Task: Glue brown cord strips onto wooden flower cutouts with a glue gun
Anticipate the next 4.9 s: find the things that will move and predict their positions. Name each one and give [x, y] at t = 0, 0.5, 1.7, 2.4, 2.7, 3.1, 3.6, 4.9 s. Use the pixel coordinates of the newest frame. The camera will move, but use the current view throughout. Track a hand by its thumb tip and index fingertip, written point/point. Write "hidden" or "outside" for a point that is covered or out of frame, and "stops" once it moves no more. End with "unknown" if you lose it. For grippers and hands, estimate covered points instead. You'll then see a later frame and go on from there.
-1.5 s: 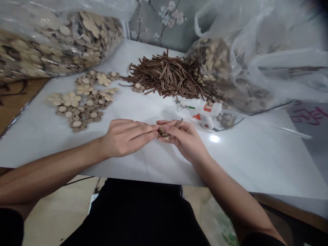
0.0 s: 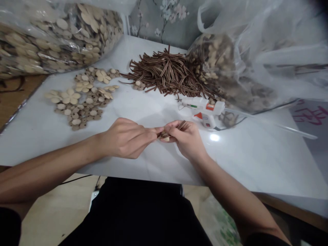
wooden flower cutout with brown cord: [165, 136] [165, 135] [158, 135] [160, 150] [164, 153] stops
white glue gun with red trigger: [208, 110] [208, 110] [208, 110] [232, 120] [209, 136] [204, 138] [205, 140] [203, 143]
left hand: [152, 137]/[157, 138] [151, 137]/[156, 136] [153, 133]/[155, 136] [157, 146]/[161, 148] [156, 147]/[160, 150] [154, 150]/[159, 149] [165, 149]/[160, 154] [166, 150]/[161, 156]
right hand: [164, 127]/[163, 130] [164, 125]/[162, 128] [192, 138]/[207, 145] [219, 126]/[229, 139] [202, 144]/[225, 154] [203, 147]/[221, 154] [205, 149]/[224, 156] [205, 150]/[222, 159]

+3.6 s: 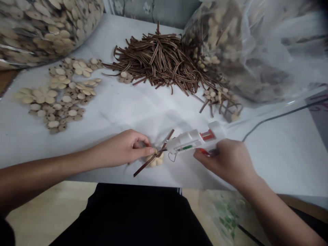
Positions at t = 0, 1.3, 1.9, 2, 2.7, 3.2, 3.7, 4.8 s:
wooden flower cutout with brown cord: [155, 156] [155, 157] [154, 159] [155, 160] [157, 158] [155, 161] [157, 163] [167, 151]
white glue gun with red trigger: [199, 141] [198, 143] [212, 136] [218, 128] [226, 119] stops
left hand: [155, 151]/[151, 155] [156, 152]/[152, 157] [157, 153]/[152, 159] [157, 154]/[153, 159] [151, 153]/[151, 154] [143, 161]/[145, 152] [142, 165]/[146, 170] unknown
right hand: [202, 149]/[222, 158] [201, 150]/[220, 162] [202, 143]/[217, 153] [205, 139]/[215, 147] [173, 177]/[177, 151] [150, 166]/[156, 154] [147, 167]/[159, 166] [163, 150]/[171, 154]

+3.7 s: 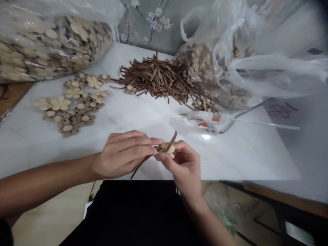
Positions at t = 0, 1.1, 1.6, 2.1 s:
wooden flower cutout with brown cord: [165, 150] [170, 144] [173, 143] [173, 143]
right hand: [158, 154]/[166, 153] [168, 143]/[173, 147] [172, 142]/[175, 145] [171, 143]/[174, 145]

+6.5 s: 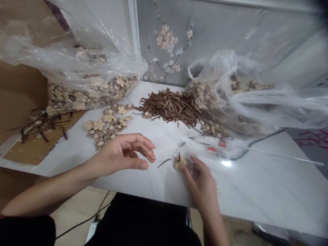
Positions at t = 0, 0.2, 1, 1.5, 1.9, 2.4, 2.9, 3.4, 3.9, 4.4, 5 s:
left hand: [149, 165]/[152, 150] [154, 174]/[157, 156] [161, 180]/[162, 163] [158, 183]/[159, 167] [161, 190]/[162, 171] [157, 185]/[164, 165] [152, 190]/[161, 169] [143, 211]/[155, 170] [136, 222]/[153, 175] [121, 231]/[152, 181] [138, 207]/[155, 168]
right hand: [182, 165]/[190, 157] [177, 177]/[182, 168] [164, 177]/[161, 177] [171, 178]/[168, 176] [168, 178]/[165, 174] [172, 171]/[166, 169] [177, 171]/[171, 171] [174, 184]/[166, 178] [166, 191]/[162, 187] [165, 199]/[160, 199] [162, 196]/[161, 196]

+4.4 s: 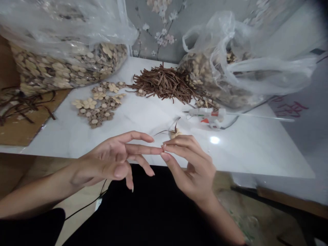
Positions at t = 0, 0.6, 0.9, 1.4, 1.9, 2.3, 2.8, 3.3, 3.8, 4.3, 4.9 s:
left hand: [130, 172]/[154, 139] [143, 159]/[154, 135] [146, 146]/[158, 132] [153, 162]/[158, 129] [151, 154]/[161, 126] [147, 153]/[159, 126] [144, 150]/[157, 125] [148, 160]/[158, 129] [149, 166]/[159, 133] [150, 164]/[159, 133] [151, 163]/[160, 134]
right hand: [166, 154]/[163, 150] [162, 155]/[162, 157] [165, 149]/[165, 155] [166, 147]/[163, 151] [170, 142]/[169, 143] [172, 143]/[168, 144] [174, 142]/[171, 143] [167, 145]/[162, 140] [165, 146]/[165, 148] [168, 146]/[164, 146] [164, 146]/[164, 149]

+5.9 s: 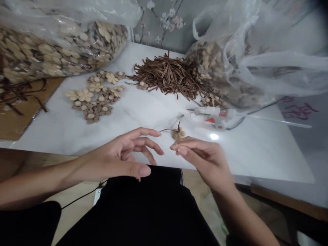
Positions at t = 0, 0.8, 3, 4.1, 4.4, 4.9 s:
left hand: [154, 169]/[162, 135] [159, 148]/[167, 149] [16, 81]/[7, 75] [134, 140]/[125, 112] [146, 139]/[140, 111] [160, 141]/[156, 109]
right hand: [177, 151]/[173, 151] [175, 153]/[167, 146] [105, 130]/[106, 123] [149, 146]/[137, 145] [158, 145]/[149, 145] [166, 146]/[170, 156]

